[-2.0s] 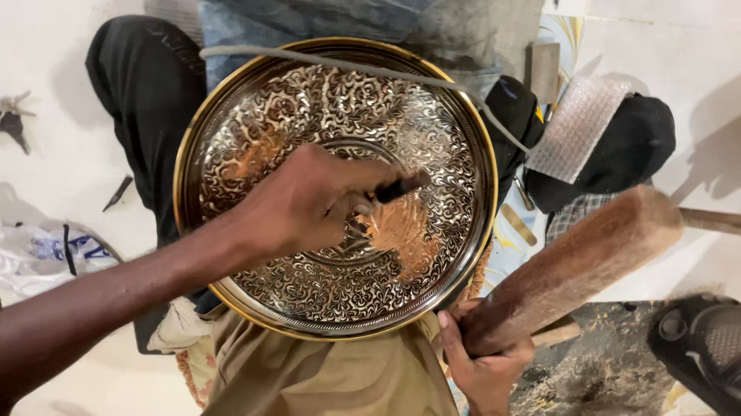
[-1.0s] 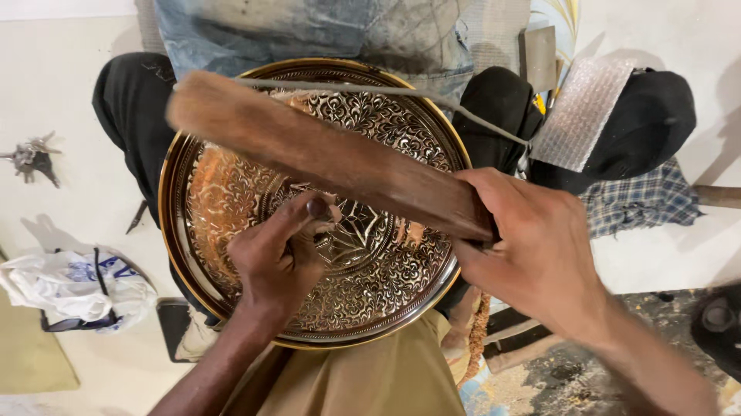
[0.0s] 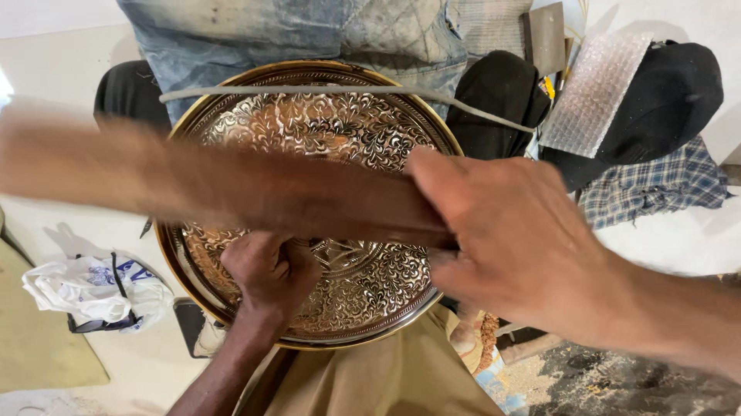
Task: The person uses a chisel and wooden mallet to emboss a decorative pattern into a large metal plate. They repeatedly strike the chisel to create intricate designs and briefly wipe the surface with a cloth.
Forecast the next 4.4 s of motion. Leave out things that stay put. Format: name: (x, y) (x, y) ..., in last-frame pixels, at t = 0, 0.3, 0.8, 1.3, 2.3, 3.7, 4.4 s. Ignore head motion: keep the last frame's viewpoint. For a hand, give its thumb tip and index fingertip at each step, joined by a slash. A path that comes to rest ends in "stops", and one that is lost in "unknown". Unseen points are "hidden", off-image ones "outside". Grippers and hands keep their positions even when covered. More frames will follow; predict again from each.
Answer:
wooden mallet stick: (237, 191) (282, 208) (221, 196) (282, 212) (299, 219) (335, 112) (301, 186)
left hand: (288, 228)/(305, 221) (292, 232)/(302, 236) (289, 240)/(303, 233) (295, 243)/(306, 242) (304, 252)/(309, 263) (301, 233)/(319, 236) (301, 221)/(315, 212)
right hand: (463, 231)/(456, 204) (454, 231)/(436, 197) (447, 236)/(434, 204) (463, 235)/(442, 208) (465, 262)/(456, 219) (457, 237)/(448, 189) (472, 233)/(465, 199)

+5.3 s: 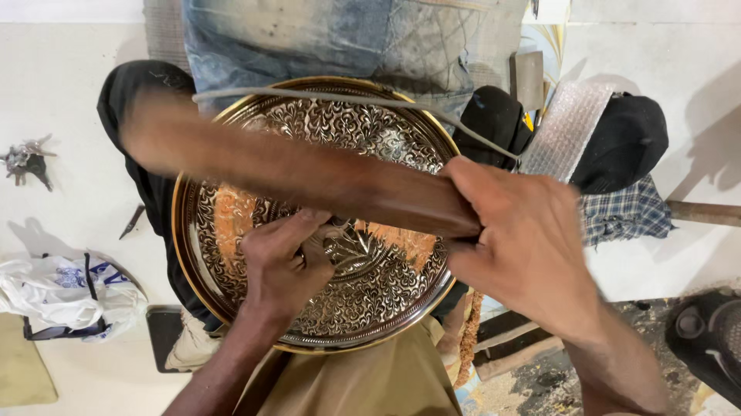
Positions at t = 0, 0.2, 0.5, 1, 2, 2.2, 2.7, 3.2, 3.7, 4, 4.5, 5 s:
wooden mallet stick: (307, 176) (321, 171) (527, 79) (536, 194) (463, 111) (414, 95) (340, 101) (305, 156) (358, 166) (537, 162) (590, 86) (529, 207)
black-handled metal chisel: (332, 222) (321, 216) (247, 199) (320, 184) (354, 203) (351, 202) (347, 208) (346, 217) (308, 197) (292, 191) (259, 201) (278, 180)
round engraved brass plate: (318, 215) (318, 215) (330, 214) (336, 202) (311, 208) (311, 208) (311, 208) (311, 208) (311, 208) (323, 208) (326, 205) (348, 198)
left hand: (312, 234)/(332, 212) (307, 217)/(320, 200) (276, 217)/(271, 195) (306, 224)/(319, 167) (316, 230)/(342, 197) (315, 232)/(339, 197) (313, 240)/(333, 198) (317, 242)/(340, 217) (308, 218)/(317, 194) (305, 213)/(304, 181) (287, 224)/(273, 189) (278, 206)/(272, 160)
right hand: (462, 240)/(458, 194) (461, 235)/(454, 192) (473, 174)/(495, 166) (453, 276)/(471, 265) (473, 238)/(478, 212) (458, 203)/(466, 180) (429, 203)/(450, 186) (450, 233)/(448, 191) (449, 238)/(457, 203) (458, 260)/(479, 245) (477, 207)/(501, 191) (444, 285)/(460, 274)

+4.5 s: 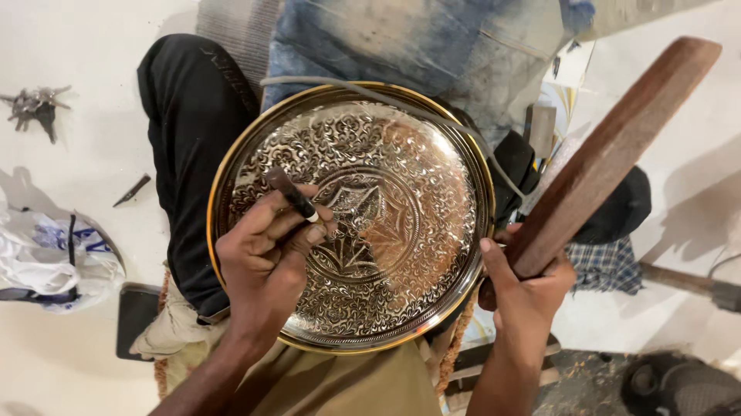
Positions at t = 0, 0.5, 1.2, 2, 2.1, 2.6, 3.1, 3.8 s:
wooden mallet stick: (604, 156) (529, 254) (416, 154) (319, 122) (317, 133) (351, 90) (335, 94) (306, 165)
black-handled metal chisel: (299, 201) (320, 184) (338, 189) (340, 196) (338, 198) (341, 200) (342, 199) (340, 214)
left hand: (320, 228)/(314, 192) (312, 209)/(321, 165) (313, 220)/(331, 170) (318, 229)/(329, 187) (316, 230)/(330, 182) (318, 234)/(329, 178) (315, 232)/(328, 186) (321, 238)/(335, 198)
right hand: (488, 245)/(512, 234) (440, 315)/(455, 307) (466, 236)/(484, 204) (461, 205)/(480, 161) (461, 214)/(472, 169) (452, 207)/(463, 166) (457, 214)/(461, 171) (449, 223)/(454, 169)

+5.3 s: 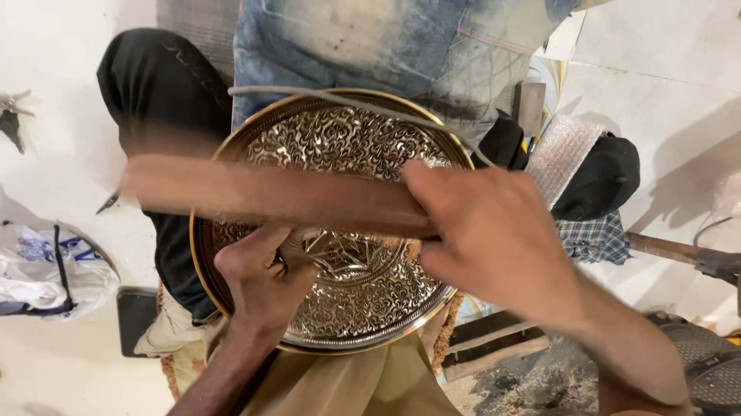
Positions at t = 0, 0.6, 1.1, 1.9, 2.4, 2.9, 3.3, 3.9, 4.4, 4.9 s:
wooden mallet stick: (284, 194) (284, 191) (280, 177) (269, 195) (269, 207) (325, 171) (556, 212) (384, 180) (435, 157) (495, 176)
black-handled metal chisel: hidden hidden (309, 218) hidden hidden (304, 225) (349, 216) (351, 237) (356, 234) (360, 236)
left hand: (289, 243)/(294, 202) (292, 233)/(301, 210) (294, 241)/(300, 203) (290, 251)/(299, 213) (289, 249)/(300, 222) (284, 237)/(292, 207) (338, 246)/(347, 212) (315, 261)/(340, 223) (316, 260)/(338, 228) (319, 265)/(351, 224)
right hand: (430, 231)/(438, 193) (430, 229)/(427, 197) (428, 237)/(433, 199) (421, 243)/(418, 198) (427, 253)/(423, 207) (447, 261)/(448, 217) (469, 288)/(488, 267) (433, 280)/(452, 250) (464, 283)/(476, 245) (458, 275)/(462, 246)

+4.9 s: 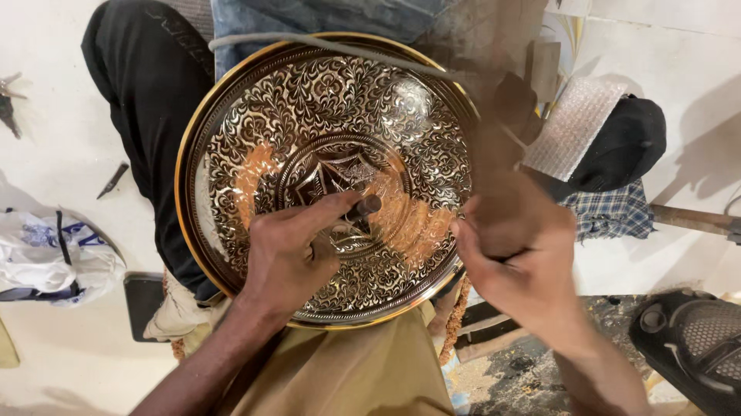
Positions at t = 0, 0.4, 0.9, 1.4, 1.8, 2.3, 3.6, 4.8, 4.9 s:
wooden mallet stick: (505, 133) (352, 171) (325, 182) (321, 124) (312, 186) (334, 181) (333, 167) (498, 297) (535, 319)
black-handled metal chisel: (361, 209) (360, 208) (357, 208) (355, 207) hidden hidden hidden (403, 235) (402, 231)
left hand: (319, 241)/(351, 196) (321, 236)/(352, 205) (321, 243)/(338, 199) (320, 230)/(342, 188) (316, 233)/(347, 196) (321, 232)/(352, 191) (317, 233)/(337, 200) (360, 213)/(412, 227) (365, 217)/(413, 230)
right hand: (466, 244)/(470, 212) (467, 252)/(471, 218) (457, 250)/(463, 210) (442, 244)/(437, 195) (459, 245)/(457, 205) (463, 242)/(465, 200) (463, 248)/(466, 200) (440, 322)/(457, 316) (448, 325)/(463, 319)

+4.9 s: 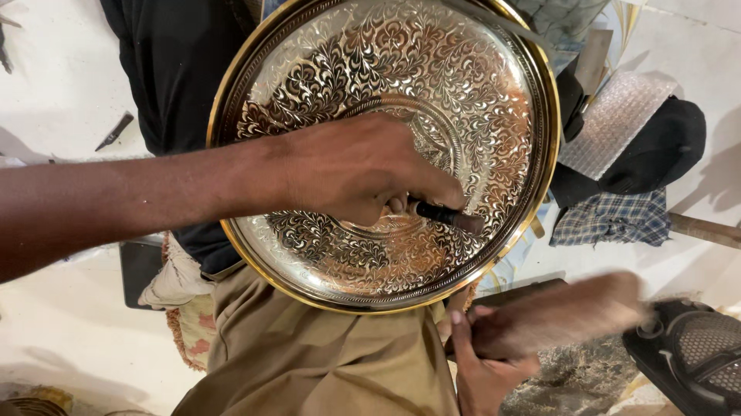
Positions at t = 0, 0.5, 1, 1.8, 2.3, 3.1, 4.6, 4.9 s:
wooden mallet stick: (553, 318) (484, 308) (538, 357) (546, 344) (556, 348) (489, 307) (533, 358) (549, 375)
black-handled metal chisel: (440, 214) (435, 241) (430, 246) (439, 234) (437, 237) (432, 240) (429, 246) (425, 247)
left hand: (399, 195)/(454, 213) (407, 203)/(397, 208) (404, 215)/(409, 226) (403, 209)/(410, 220) (398, 202)/(405, 211) (405, 208)/(410, 217) (397, 212)/(411, 229) (395, 211)/(401, 225)
right hand: (461, 316)/(477, 312) (460, 318)/(467, 320) (459, 325)/(453, 328) (458, 317)/(479, 319) (459, 324)/(469, 323) (465, 318)/(475, 318) (460, 321)/(471, 327) (465, 321)/(482, 324)

